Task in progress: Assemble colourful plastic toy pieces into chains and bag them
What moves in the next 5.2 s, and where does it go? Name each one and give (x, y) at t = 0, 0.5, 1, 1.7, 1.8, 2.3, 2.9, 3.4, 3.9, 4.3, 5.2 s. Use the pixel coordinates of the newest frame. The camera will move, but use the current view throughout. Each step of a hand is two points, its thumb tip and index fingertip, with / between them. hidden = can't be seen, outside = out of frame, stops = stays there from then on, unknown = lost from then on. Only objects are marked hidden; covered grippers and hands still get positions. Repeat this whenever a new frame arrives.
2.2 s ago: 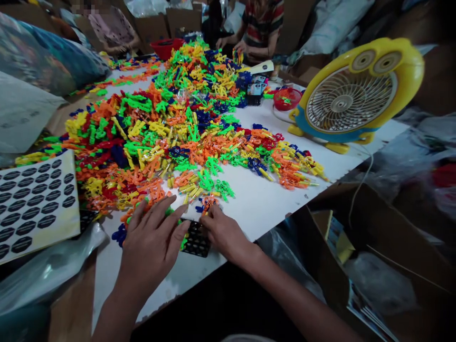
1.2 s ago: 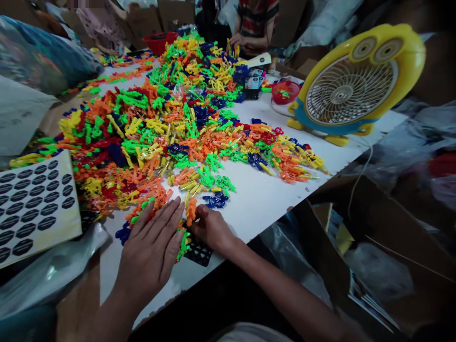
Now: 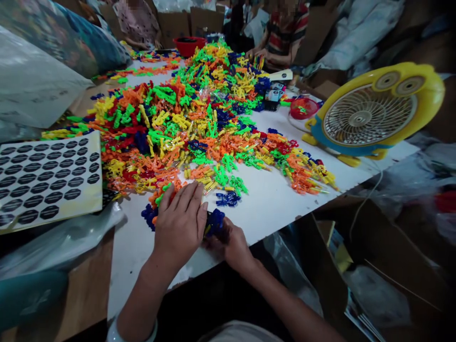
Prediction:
orange plastic toy figure: hidden (303, 178) (262, 184) (217, 209) (217, 212) hidden hidden hidden hidden hidden hidden
orange plastic toy figure: (305, 187) (305, 187) (265, 195) (271, 193) (271, 193) (269, 195) (216, 193) hidden hidden hidden hidden
green plastic toy figure: hidden hidden hidden hidden hidden hidden hidden (258, 159) (260, 166) (257, 174) hidden
left hand: (206, 206)/(206, 186) (214, 215)/(210, 189) (217, 207)/(210, 184) (212, 204)/(208, 184) (213, 205)/(209, 185) (213, 209)/(212, 189) (212, 210)/(212, 183) (213, 210)/(220, 188) (213, 209)/(217, 187) (214, 210)/(216, 188) (223, 220)/(223, 190)
right hand: (208, 238)/(211, 233) (276, 191)/(272, 184) (269, 189)/(268, 184) (209, 223)/(210, 219) (210, 226)/(211, 225) (275, 192)/(268, 186) (207, 211)/(207, 206) (225, 181)/(221, 179) (264, 180)/(266, 176) (255, 190)/(256, 190) (213, 239)/(203, 231)

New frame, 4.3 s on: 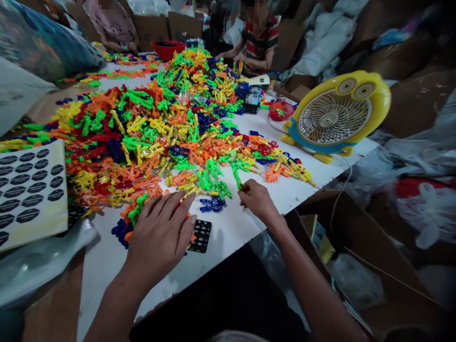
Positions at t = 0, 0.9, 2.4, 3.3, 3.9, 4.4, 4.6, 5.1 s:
orange plastic toy figure: (271, 173) (271, 173) (271, 173) (200, 222) hidden hidden hidden hidden
green plastic toy figure: hidden (241, 161) (241, 161) (241, 161) (241, 161) (231, 193) (225, 213) hidden
left hand: (193, 220)/(195, 196) (203, 229)/(202, 197) (197, 223)/(200, 210) (202, 232)/(204, 198) (199, 216)/(202, 207) (198, 215)/(203, 208) (198, 214)/(203, 210) (213, 226)/(199, 198)
right hand: (238, 194)/(239, 193) (197, 249)/(186, 242) (225, 208)/(225, 207) (199, 226)/(198, 224) (247, 182)/(243, 182) unknown

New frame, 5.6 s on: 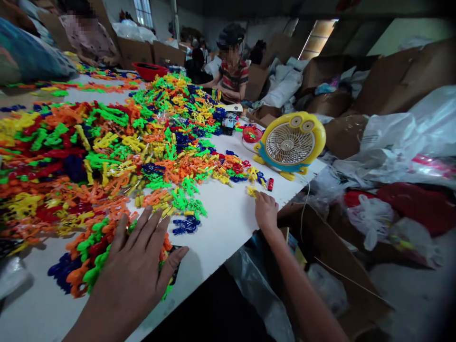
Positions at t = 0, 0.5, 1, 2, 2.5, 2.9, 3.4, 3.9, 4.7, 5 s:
yellow plastic toy figure: (252, 192) (235, 205) (183, 254) hidden hidden hidden hidden hidden hidden hidden
green plastic toy figure: hidden hidden hidden hidden (207, 206) (207, 206) (175, 236) (171, 247) hidden hidden
dark blue plastic toy figure: hidden (237, 181) (237, 181) (227, 190) (231, 193) (231, 193) (231, 193) (231, 193) (210, 219) (187, 229)
left hand: (185, 253)/(171, 219) (183, 244)/(176, 217) (181, 243)/(176, 216) (179, 251)/(179, 216) (178, 247)/(172, 216) (178, 248)/(173, 217) (178, 248)/(175, 215) (179, 249)/(183, 216) (178, 245)/(180, 224) (179, 245)/(179, 224)
right hand: (259, 199)/(257, 190) (244, 214)/(245, 214) (180, 269)/(181, 264) (234, 189)/(232, 184) (219, 211)/(219, 214) (209, 222)/(209, 221) (178, 249)/(175, 243) (177, 253)/(173, 250) (200, 236)/(201, 238) (180, 250)/(182, 248)

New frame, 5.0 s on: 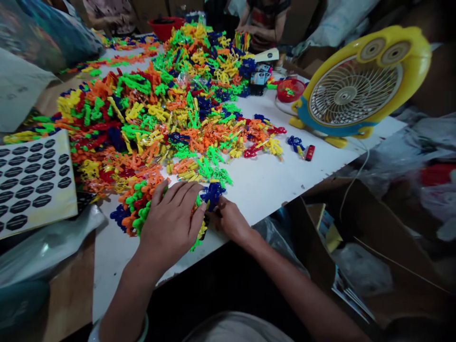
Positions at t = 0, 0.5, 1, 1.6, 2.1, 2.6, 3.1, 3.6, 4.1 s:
black perforated holder with toy figures: (194, 228) (174, 217) (153, 245) (133, 231) (133, 231) (133, 231) (133, 231) (133, 231) (167, 245)
sheet of black oval stickers: (35, 182) (35, 182) (35, 182) (22, 190) (51, 191) (34, 192) (24, 187) (6, 193) (2, 192)
small oval sticker: hidden hidden hidden hidden hidden hidden hidden (11, 185) (179, 180)
left hand: (205, 207)/(205, 188) (208, 209)/(212, 194) (197, 238)/(201, 231) (25, 214)/(36, 215) (16, 227)/(24, 232) outside/(3, 239) outside/(5, 227) outside/(29, 232) (171, 223)/(167, 196)
right hand: (207, 212)/(209, 211) (202, 222)/(198, 214) unknown

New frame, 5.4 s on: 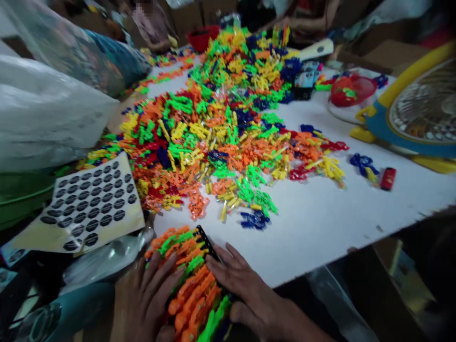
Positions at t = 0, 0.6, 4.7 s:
black perforated holder with toy figures: (198, 283) (223, 288) hidden
left hand: (170, 312)/(184, 269) (210, 288)/(214, 254) (88, 219)/(104, 237)
right hand: (229, 315)/(209, 262) (239, 259)/(229, 238) unknown

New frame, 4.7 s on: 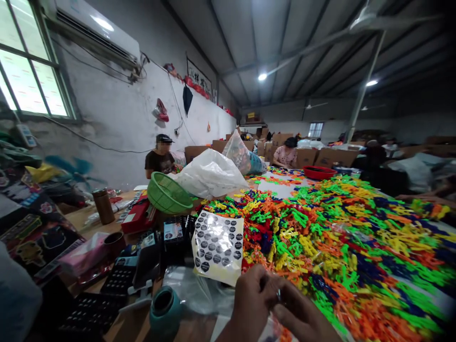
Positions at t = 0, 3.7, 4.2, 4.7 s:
clear plastic bag: (274, 318) outside outside outside
left hand: (276, 274)/(267, 289) outside outside outside

